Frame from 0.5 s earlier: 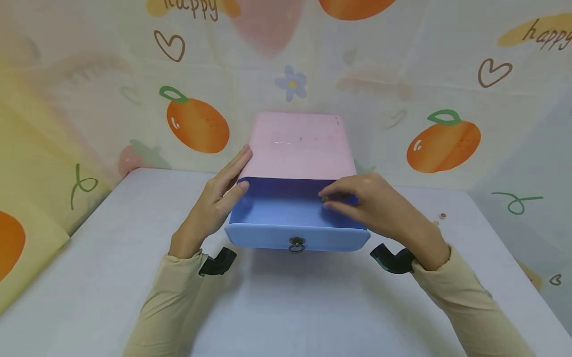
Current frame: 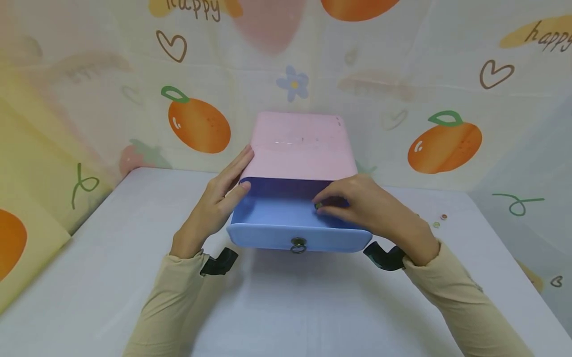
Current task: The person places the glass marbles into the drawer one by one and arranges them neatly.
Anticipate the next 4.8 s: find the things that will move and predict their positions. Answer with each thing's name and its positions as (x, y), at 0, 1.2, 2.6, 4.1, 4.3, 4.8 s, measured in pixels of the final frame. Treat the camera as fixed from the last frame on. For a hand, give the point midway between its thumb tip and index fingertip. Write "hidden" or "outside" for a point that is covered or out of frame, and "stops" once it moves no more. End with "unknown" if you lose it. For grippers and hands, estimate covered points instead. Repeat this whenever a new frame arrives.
right hand: (313, 210) (318, 209) (361, 214) (372, 216) (373, 218) (376, 222)

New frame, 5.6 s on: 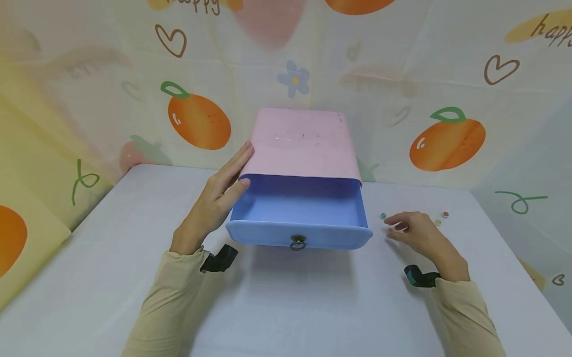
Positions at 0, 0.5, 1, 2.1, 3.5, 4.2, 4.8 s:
clear glass marble with dark swirl: (389, 230) (389, 230) (388, 231) (386, 230) (382, 218) (384, 210) (384, 207)
right hand: (379, 229) (380, 233) (379, 235) (376, 233) (374, 220) (377, 212) (378, 210)

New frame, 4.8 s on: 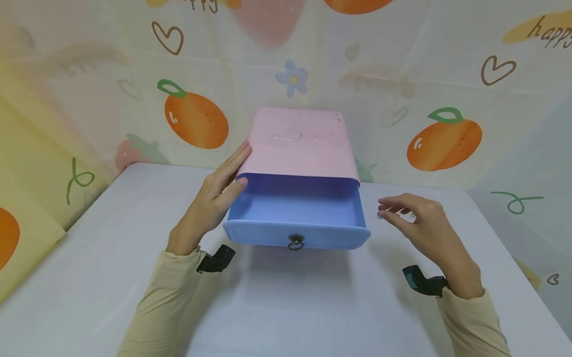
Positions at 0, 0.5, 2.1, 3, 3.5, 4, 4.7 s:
clear glass marble with dark swirl: (382, 207) (382, 207) (368, 199) (340, 196) (329, 194) (322, 197) (317, 207)
right hand: (375, 210) (377, 210) (360, 203) (334, 203) (323, 199) (317, 202) (315, 208)

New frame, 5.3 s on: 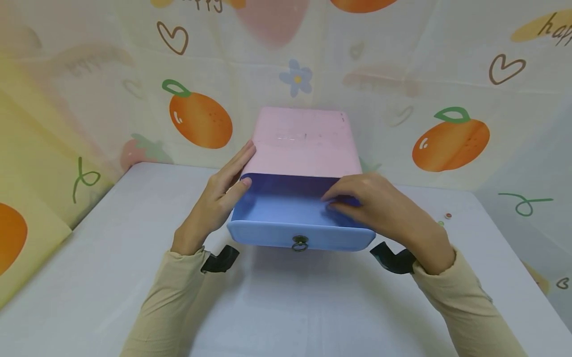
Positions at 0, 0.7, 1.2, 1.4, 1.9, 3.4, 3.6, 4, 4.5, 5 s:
right hand: (322, 206) (340, 203) (353, 200) (356, 200) (367, 200) (378, 204) (378, 207) (378, 209) (375, 214) (374, 218)

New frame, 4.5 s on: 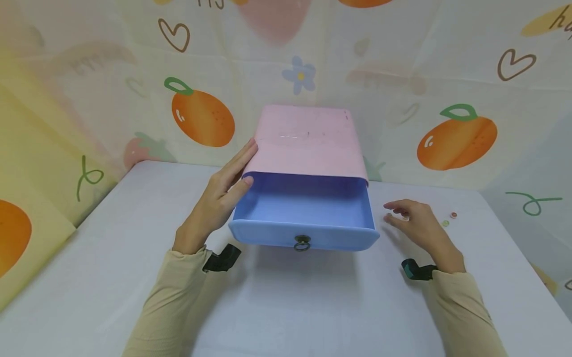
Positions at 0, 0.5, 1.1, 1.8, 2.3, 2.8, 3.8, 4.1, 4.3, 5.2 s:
teal-green glass marble: (389, 216) (389, 216) (388, 220) (386, 224) (386, 222) (385, 221) (389, 212) (390, 209) (389, 207) (387, 203)
right hand: (379, 213) (378, 217) (379, 223) (378, 226) (377, 223) (376, 222) (380, 214) (382, 211) (380, 209) (378, 204)

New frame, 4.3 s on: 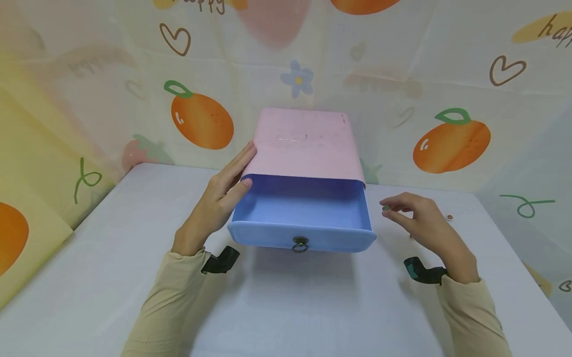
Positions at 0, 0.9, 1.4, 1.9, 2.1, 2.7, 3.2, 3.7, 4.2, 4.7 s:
teal-green glass marble: (386, 208) (383, 203) (384, 200) (383, 202) (381, 203) (358, 196) (339, 197) (330, 199) (326, 203) (327, 203)
right hand: (377, 211) (375, 205) (375, 204) (374, 207) (371, 208) (350, 203) (334, 201) (324, 204) (321, 207) (322, 208)

